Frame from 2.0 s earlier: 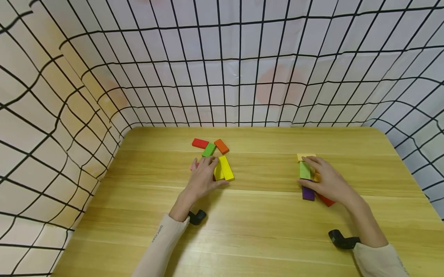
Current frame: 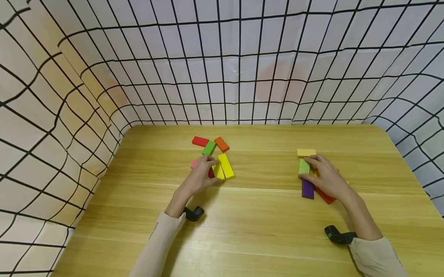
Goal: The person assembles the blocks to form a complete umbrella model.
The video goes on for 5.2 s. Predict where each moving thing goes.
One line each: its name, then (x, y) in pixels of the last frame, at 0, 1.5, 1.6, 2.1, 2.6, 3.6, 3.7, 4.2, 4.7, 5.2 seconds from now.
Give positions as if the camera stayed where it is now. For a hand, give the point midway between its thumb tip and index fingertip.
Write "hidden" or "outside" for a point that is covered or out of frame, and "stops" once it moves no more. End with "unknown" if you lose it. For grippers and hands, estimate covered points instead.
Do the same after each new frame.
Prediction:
short yellow block: (219, 171) (241, 170) (246, 170) (257, 170) (257, 170) (259, 169) stops
light green block: (304, 168) (288, 174) (284, 177) (269, 187) (269, 188) (261, 187) stops
left hand: (225, 171) (247, 170) (252, 169) (263, 170) (258, 168) (260, 168) (260, 168) (260, 168) (261, 169) (263, 181)
right hand: (303, 166) (288, 171) (284, 174) (269, 186) (273, 188) (265, 184) (265, 184) (265, 186) (265, 186) (294, 182)

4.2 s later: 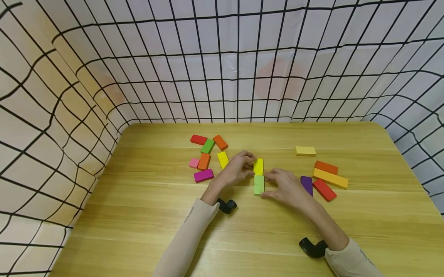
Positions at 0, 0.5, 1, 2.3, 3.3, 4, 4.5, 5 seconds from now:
dark purple block: (307, 185) (307, 185) (307, 183) (270, 204) (261, 204) stops
left hand: (259, 167) (260, 167) (262, 179) (261, 178) (260, 178) (264, 182) (265, 185) (265, 188)
right hand: (264, 185) (264, 184) (293, 180) (272, 204) (263, 205) (273, 195) (319, 173) (334, 178)

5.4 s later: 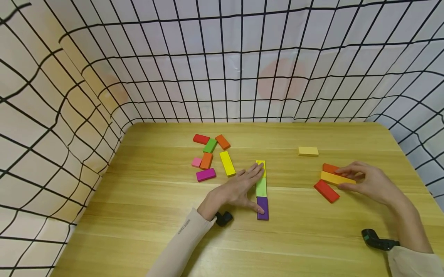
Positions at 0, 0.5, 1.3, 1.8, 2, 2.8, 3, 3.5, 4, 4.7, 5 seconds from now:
long light orange block: (338, 180) (336, 180) (306, 166) (286, 162) (281, 161) (274, 160) stops
right hand: (338, 179) (333, 181) (303, 165) (284, 159) (280, 159) (272, 159) (272, 159) (271, 158) (268, 166) (264, 184) (264, 184)

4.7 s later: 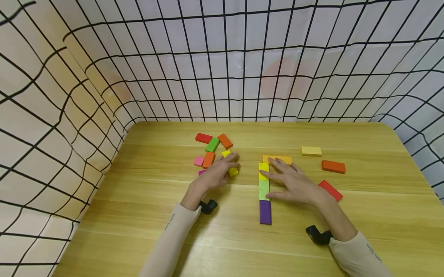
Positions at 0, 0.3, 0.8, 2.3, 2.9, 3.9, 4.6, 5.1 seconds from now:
long yellow block: (230, 163) (232, 164) (234, 167) (250, 158) stops
left hand: (236, 170) (238, 169) (240, 168) (254, 156) (255, 157) (272, 180) (272, 190) (272, 190)

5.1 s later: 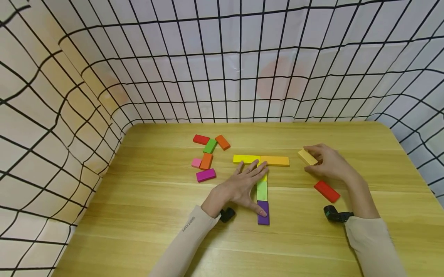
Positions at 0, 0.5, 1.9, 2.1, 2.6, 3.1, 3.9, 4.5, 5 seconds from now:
pale yellow block: (307, 157) (306, 158) (293, 155) stops
right hand: (306, 157) (306, 158) (293, 155) (292, 155) (291, 155) (288, 155) unknown

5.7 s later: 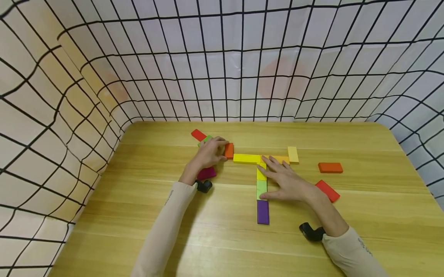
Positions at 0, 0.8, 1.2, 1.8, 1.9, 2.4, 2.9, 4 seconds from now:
red-orange block: (330, 168) (330, 168) (330, 168) (330, 168) (330, 168) (331, 166) (326, 162) (319, 159)
left hand: (232, 150) (232, 150) (246, 158) (270, 181) (271, 182) unknown

